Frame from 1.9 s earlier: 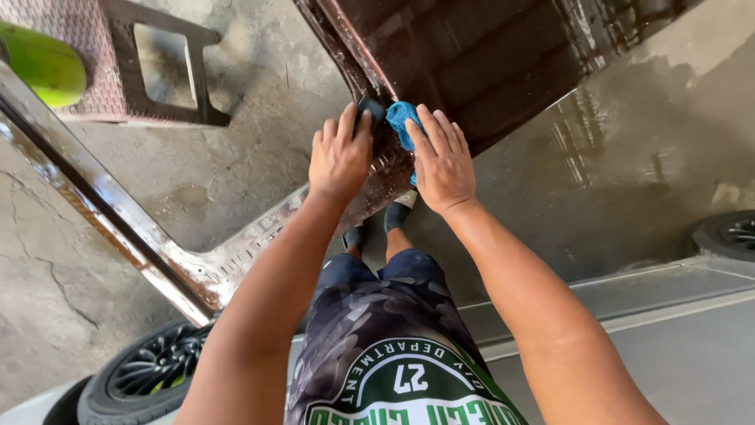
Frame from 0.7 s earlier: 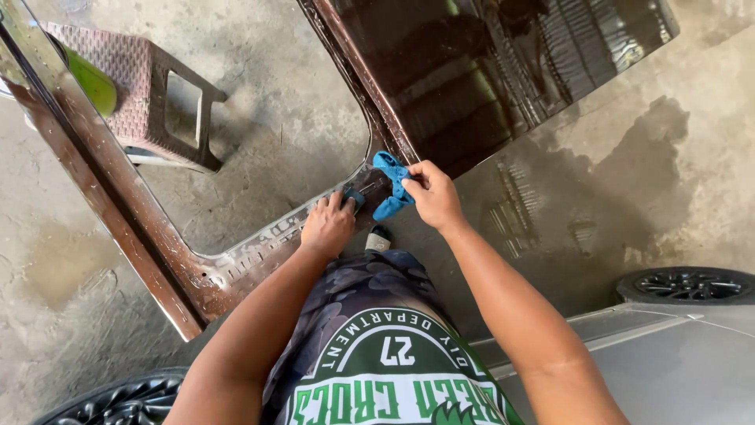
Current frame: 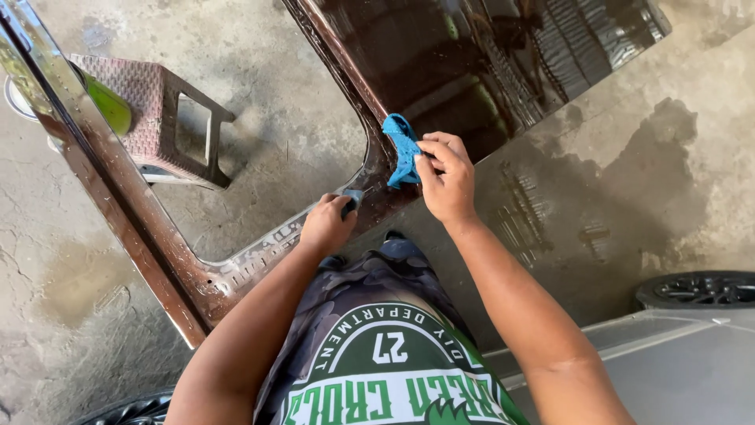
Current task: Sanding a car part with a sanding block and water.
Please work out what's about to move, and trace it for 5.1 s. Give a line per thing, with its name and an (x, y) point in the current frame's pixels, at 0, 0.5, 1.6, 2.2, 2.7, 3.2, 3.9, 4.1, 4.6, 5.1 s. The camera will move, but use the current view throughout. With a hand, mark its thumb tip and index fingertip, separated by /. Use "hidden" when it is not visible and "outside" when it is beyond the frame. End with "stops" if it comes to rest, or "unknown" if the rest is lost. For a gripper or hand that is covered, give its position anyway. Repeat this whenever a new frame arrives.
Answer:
dark grey sanding block: (350, 202) (348, 182) (340, 212) (369, 159) (371, 142) (371, 137) (389, 173) (372, 156) (372, 151) (374, 145)
blue cloth rag: (402, 150) (395, 171) (361, 157) (371, 103) stops
left hand: (353, 213)/(349, 198) (357, 188)/(343, 178) (352, 212)/(333, 212) (380, 173)/(365, 159) (381, 158)/(367, 141) (383, 152)/(368, 137) (401, 188)/(384, 173) (386, 169)/(368, 155) (383, 163)/(367, 150) (383, 163)/(369, 145)
right hand: (418, 155)/(418, 146) (417, 146)/(416, 143) (360, 202)/(347, 168) (387, 133)/(375, 120) stops

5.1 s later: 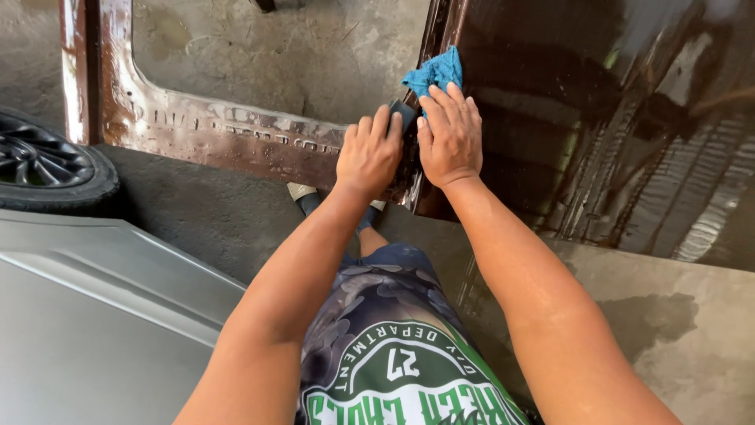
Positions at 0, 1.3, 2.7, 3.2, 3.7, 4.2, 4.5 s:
dark grey sanding block: (400, 117) (391, 195) (342, 173) (316, 172) (277, 168) (322, 153) (417, 184)
blue cloth rag: (435, 74) (432, 75) (409, 118) (410, 115) (399, 126) (396, 153) (433, 217)
left hand: (391, 142)/(394, 112) (376, 209)/(376, 192) (332, 197)/(337, 170) (329, 196)/(325, 171) (291, 183)/(277, 158) (327, 160)/(323, 140) (421, 177)/(429, 171)
right hand: (421, 121)/(423, 97) (419, 121)/(421, 98) (402, 156)/(399, 135) (402, 161)/(401, 138) (377, 168)/(376, 139) (391, 200)/(389, 175) (444, 217)/(443, 199)

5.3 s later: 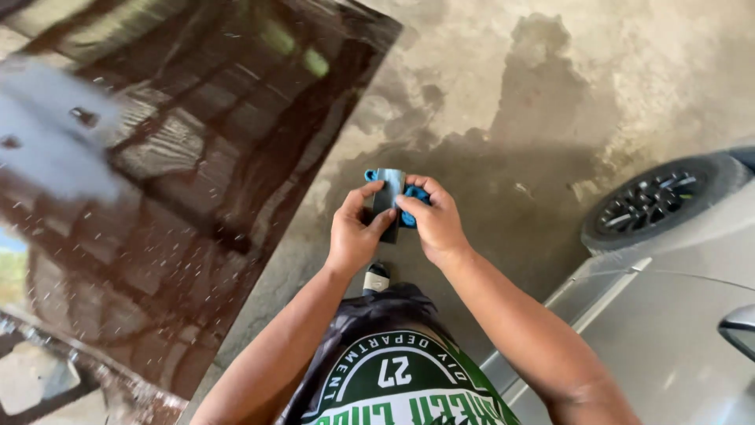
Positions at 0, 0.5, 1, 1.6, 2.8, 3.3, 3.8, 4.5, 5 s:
dark grey sanding block: (387, 203) (490, 112) outside outside outside outside outside outside outside
blue cloth rag: (410, 203) (512, 113) outside outside outside outside hidden hidden outside
left hand: (393, 218)/(384, 192) (487, 104)/(482, 108) outside outside outside outside outside outside outside
right hand: (402, 198)/(403, 185) (505, 108)/(509, 97) outside outside outside outside outside outside outside

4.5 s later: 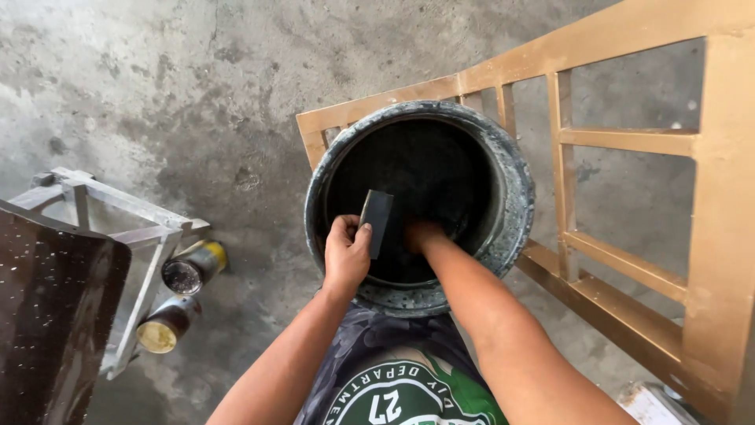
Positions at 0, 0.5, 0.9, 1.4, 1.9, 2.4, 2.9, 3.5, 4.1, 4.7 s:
dark grey sanding block: (374, 223) (373, 218) (371, 203) (374, 207) (378, 211) (416, 201) (379, 220) (389, 226) (402, 234) (350, 244)
blue cloth rag: hidden (411, 183) (404, 233) (418, 196) (426, 213) (432, 220) (426, 222) (418, 224) (394, 227) (409, 231)
left hand: (368, 225)/(365, 223) (367, 218)/(364, 217) (366, 210)/(356, 205) (405, 212)/(398, 210) (372, 218)/(364, 214) (408, 212)/(400, 209) (371, 224)/(362, 220) (411, 221)/(408, 214) (391, 237)/(387, 229) (338, 247)/(333, 241)
right hand: (402, 221)/(400, 206) (425, 200)/(423, 188) (414, 238)/(412, 230) (422, 191)/(427, 183) (428, 215)/(431, 207) (444, 206)/(438, 203) (424, 203)/(434, 175) (430, 215)/(430, 193) (438, 215)/(392, 216) (404, 220)/(411, 204)

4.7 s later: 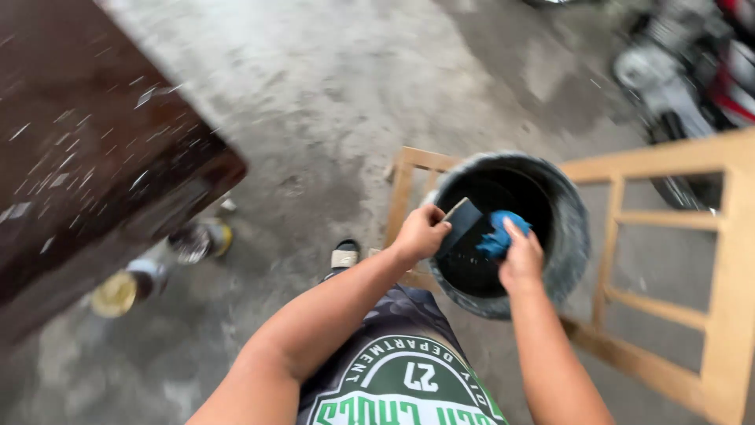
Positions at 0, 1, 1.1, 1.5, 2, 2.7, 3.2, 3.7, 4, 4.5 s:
dark grey sanding block: (457, 226) (146, 331) (128, 355) outside outside outside outside outside outside outside
blue cloth rag: (503, 233) (140, 310) (120, 334) outside outside outside outside outside outside outside
left hand: (448, 224)/(440, 220) (143, 341)/(146, 338) (116, 361)/(116, 359) outside outside outside outside outside outside outside
right hand: (507, 221)/(510, 215) (138, 309)/(129, 298) (94, 322)/(91, 313) outside outside outside outside outside outside outside

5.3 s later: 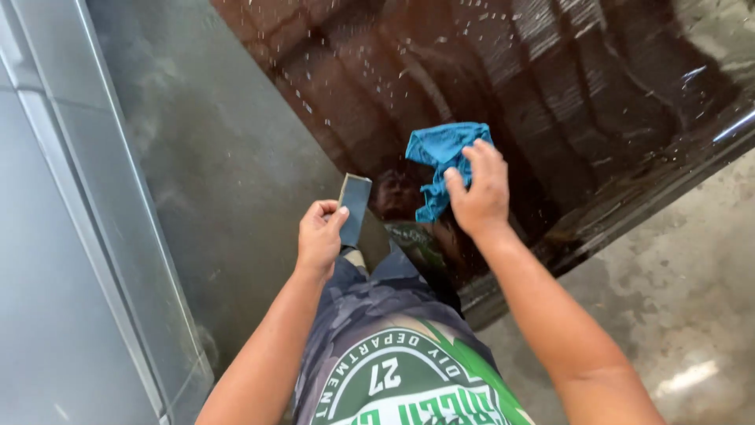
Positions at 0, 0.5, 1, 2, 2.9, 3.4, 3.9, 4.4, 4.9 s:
dark grey sanding block: (352, 210) (344, 167) (311, 100) outside outside outside outside outside outside
blue cloth rag: (446, 159) (477, 124) (384, 76) outside outside outside outside outside outside
left hand: (343, 204)/(340, 202) (337, 164)/(336, 163) (301, 98)/(301, 98) outside outside outside outside outside outside
right hand: (450, 172)/(467, 149) (446, 138)/(479, 107) (354, 100)/(375, 61) outside outside outside outside outside outside

